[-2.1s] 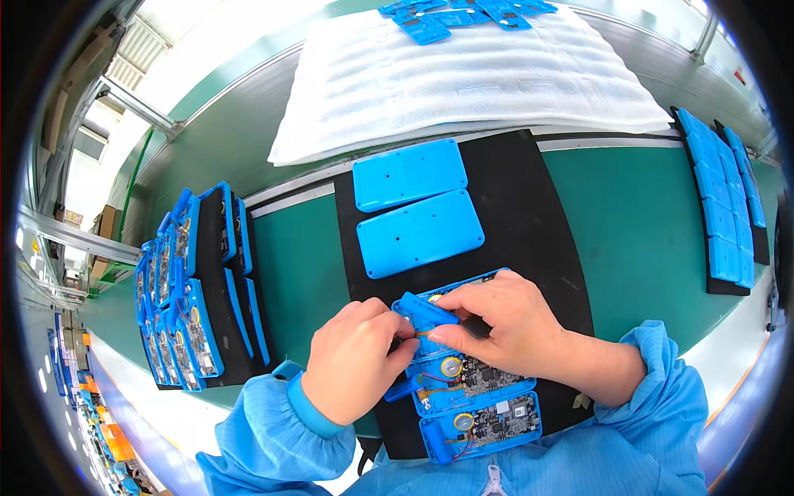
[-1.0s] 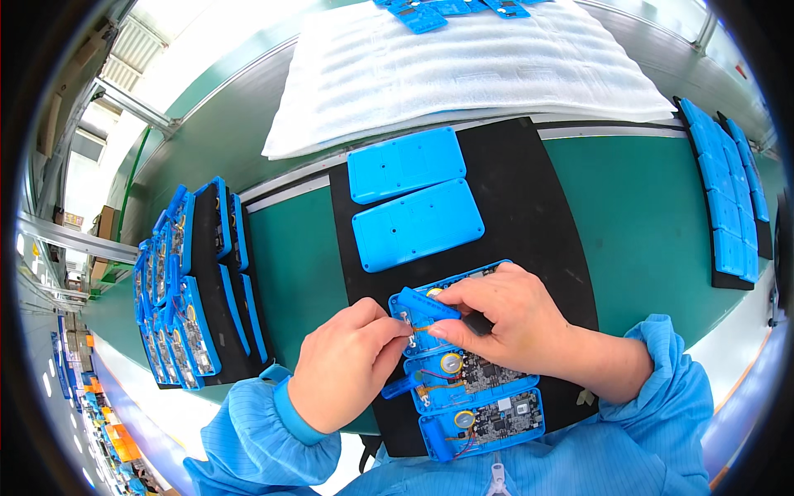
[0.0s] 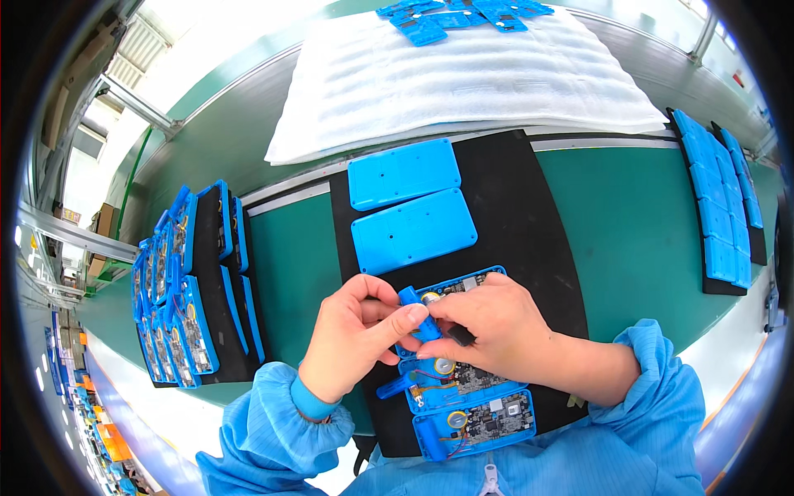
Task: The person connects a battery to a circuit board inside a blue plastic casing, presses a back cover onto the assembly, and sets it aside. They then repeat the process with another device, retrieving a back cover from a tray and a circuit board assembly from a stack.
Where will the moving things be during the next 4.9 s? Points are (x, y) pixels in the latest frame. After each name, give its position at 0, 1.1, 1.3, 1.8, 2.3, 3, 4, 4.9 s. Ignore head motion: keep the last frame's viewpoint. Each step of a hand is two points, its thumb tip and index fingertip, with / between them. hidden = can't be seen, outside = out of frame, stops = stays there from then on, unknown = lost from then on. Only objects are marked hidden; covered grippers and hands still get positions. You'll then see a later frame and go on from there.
blue device casing with circuit board: (454, 303) (452, 307) (453, 307) (451, 307) (451, 305) (445, 309) (452, 315) (442, 327)
blue plastic back cover: (421, 30) (421, 30) (421, 30) (421, 30) (421, 30) (421, 30) (421, 30) (365, 103)
left hand: (422, 306)/(400, 300) (409, 334)/(398, 301) (411, 328)/(397, 299) (422, 335)/(407, 308) (415, 341)/(404, 303) (416, 352)/(407, 304) (404, 358)/(408, 300) (326, 262)/(304, 224)
right hand: (426, 357)/(430, 317) (440, 331)/(448, 323) (440, 331)/(450, 323) (440, 330)/(450, 326) (439, 329)/(454, 323) (437, 332)/(451, 322) (503, 86)/(507, 86) (411, 146)/(421, 92)

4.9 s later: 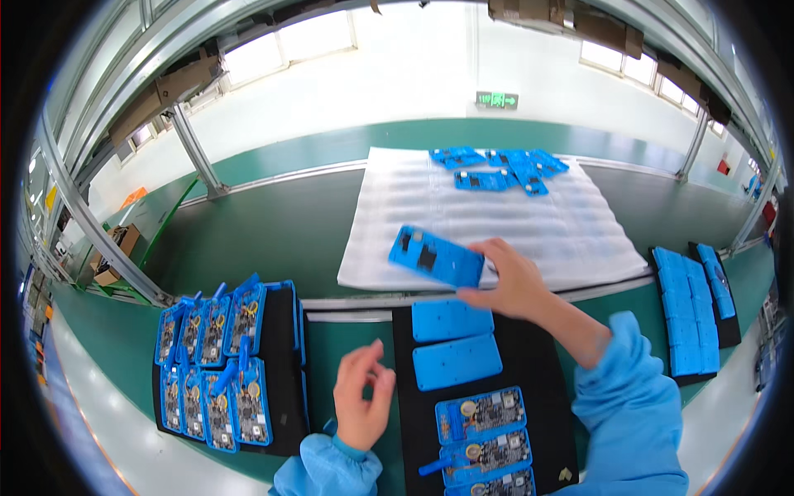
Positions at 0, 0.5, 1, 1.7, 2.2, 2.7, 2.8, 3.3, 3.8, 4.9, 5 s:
blue plastic back cover: (437, 258) (503, 399) (563, 359) (484, 417) (483, 412) (481, 409) (482, 406) (484, 433) stops
left hand: (391, 373)/(379, 343) (439, 391)/(443, 378) (455, 412)/(454, 389) (446, 446)/(452, 398) (442, 445)/(450, 394) (445, 437)/(447, 384) (446, 439)/(447, 384) (447, 452)/(454, 422) (453, 455)/(456, 423) (450, 454)/(449, 422) (447, 456)/(449, 429)
right hand: (461, 295)/(472, 251) (527, 448)/(511, 370) (536, 431)/(524, 354) (506, 434)/(497, 387) (508, 430)/(505, 378) (508, 424)/(506, 377) (507, 424)/(507, 374) (510, 433)/(504, 407) (511, 437)/(511, 417) (519, 438)/(511, 409) (525, 435)/(517, 410)

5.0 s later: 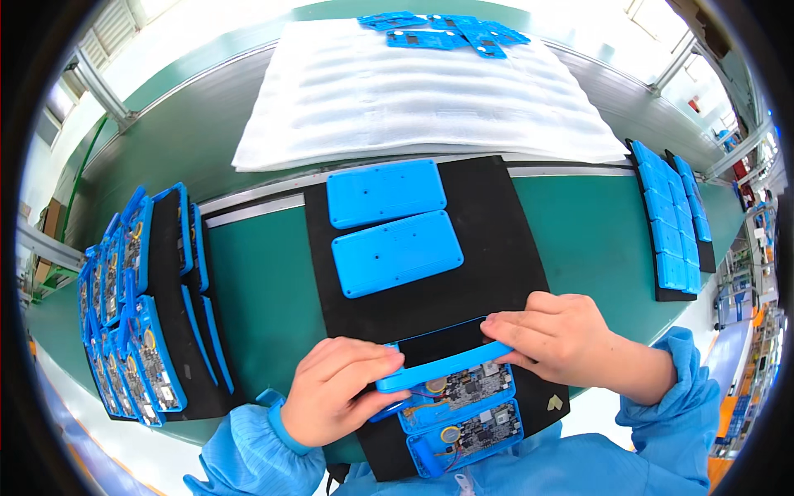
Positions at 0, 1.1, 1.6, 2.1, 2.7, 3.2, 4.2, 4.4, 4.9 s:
blue device casing with circuit board: (443, 348) (436, 339) (428, 326) (443, 320) (432, 326) (436, 317) (427, 326) stops
blue plastic back cover: (445, 368) (438, 330) (429, 315) (443, 310) (429, 317) (434, 307) (426, 319) stops
blue plastic back cover: (484, 43) (484, 43) (484, 43) (484, 43) (484, 43) (484, 43) (481, 46) (484, 47) (482, 297)
left hand: (402, 394)/(398, 358) (428, 355)/(462, 330) (438, 337)/(442, 303) (439, 334)/(443, 301) (443, 335)/(441, 300) (440, 330)/(437, 301) (443, 350)/(442, 309) (447, 350)/(444, 310) (407, 309)/(418, 277)
right hand: (502, 357)/(489, 324) (495, 325)/(477, 339) (533, 286)/(526, 255) (487, 310)/(492, 298) (456, 318)/(461, 308) (480, 308)/(479, 298) (472, 63)/(504, 55) (480, 63)/(511, 53) (530, 336)/(547, 225)

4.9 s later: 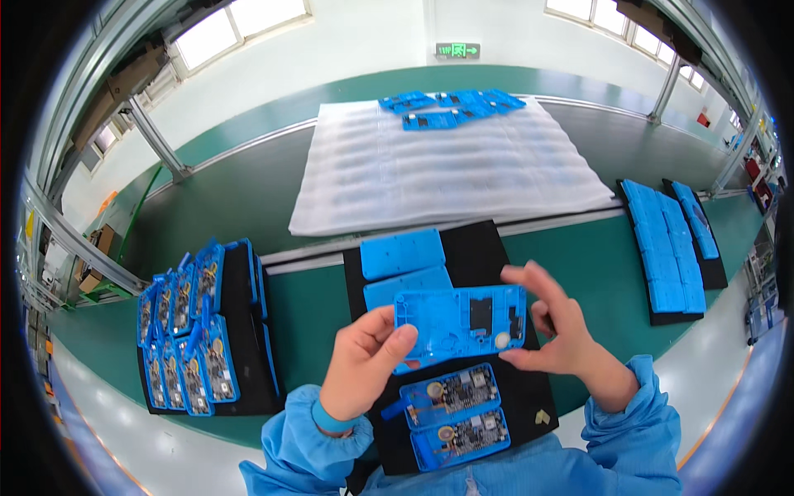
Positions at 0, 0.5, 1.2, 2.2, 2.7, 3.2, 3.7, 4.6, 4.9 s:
blue plastic back cover: (460, 322) (523, 306) (515, 312) stops
blue cylindrical battery: (393, 410) (395, 411) (397, 411) (422, 382) (422, 381) (423, 384) (423, 385) (423, 398) (416, 403)
left hand: (409, 329)/(420, 311) (402, 412)/(399, 386) (412, 444)/(414, 421) (404, 422)/(403, 401) (401, 418)/(402, 403) (403, 441)/(409, 409) (407, 447)/(411, 413) (407, 418)/(416, 394) (392, 442)/(410, 420)
right hand: (505, 355)/(514, 273) (537, 343)/(561, 295) (416, 416)/(405, 396) (436, 396)/(437, 378) (436, 397)/(437, 379) (438, 396)/(440, 380) (439, 396)/(439, 381) (445, 403)/(435, 385) (450, 409)/(450, 401)

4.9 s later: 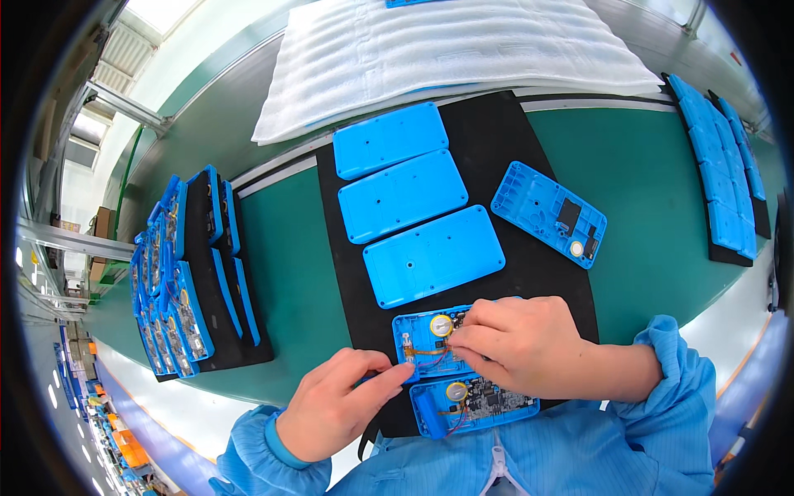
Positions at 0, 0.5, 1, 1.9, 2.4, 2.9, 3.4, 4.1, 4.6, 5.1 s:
blue plastic back cover: (548, 215) (548, 215) (548, 215) (548, 215) (548, 215) (548, 215) (548, 215) (554, 226) (511, 304) (469, 349)
blue cylindrical battery: (411, 348) (397, 357) (402, 343) (420, 341) (423, 343) (424, 345) (429, 343) (424, 356) (424, 356) hidden
left hand: (389, 394)/(408, 368) (406, 369)/(392, 341) (402, 350)/(387, 315) (418, 353)/(410, 321) (418, 372)/(421, 317) (418, 373)/(411, 322) (418, 373)/(415, 323) (427, 335)/(408, 257) (454, 307)/(453, 252) (404, 403)/(429, 344)
right hand: (463, 352)/(462, 341) (449, 352)/(463, 339) (449, 350)/(463, 338) (451, 360)/(459, 344) (444, 356)/(462, 346) (444, 352)/(461, 342) (449, 355)/(464, 341) (578, 237)/(589, 228) (599, 343)/(566, 319) (520, 399)/(495, 310)

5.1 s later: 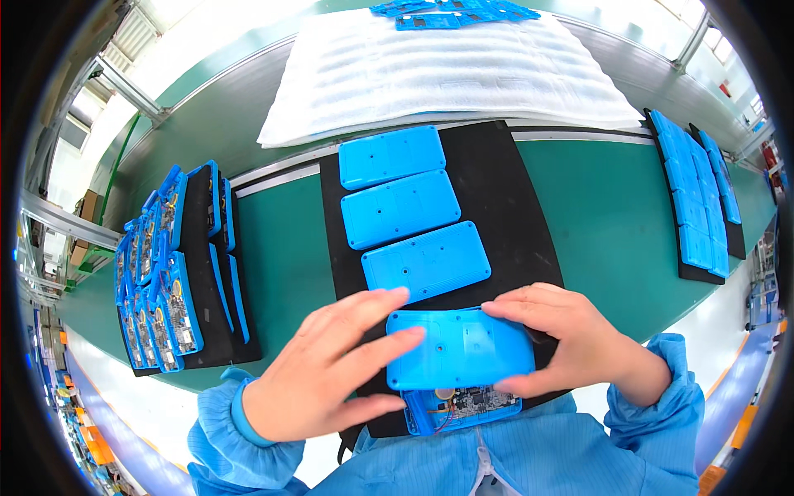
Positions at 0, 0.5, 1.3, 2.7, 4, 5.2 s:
blue device casing with circuit board: (451, 348) (453, 352) (446, 346) (441, 353) (438, 353) (437, 333)
blue plastic back cover: (427, 262) (427, 262) (427, 262) (427, 262) (427, 262) (438, 328)
blue plastic back cover: (459, 348) (452, 344) (447, 356) (440, 341) (436, 342) (437, 327)
left hand: (396, 402)/(424, 342) (411, 384)/(414, 317) (409, 380)/(408, 334) (417, 364)/(407, 317) (442, 362)/(453, 331) (429, 362)/(452, 327)
right hand: (504, 396)/(482, 315) (492, 365)/(480, 304) (488, 364)/(478, 321) (485, 347)/(478, 316) (475, 353)/(462, 340) (505, 397)/(499, 364)

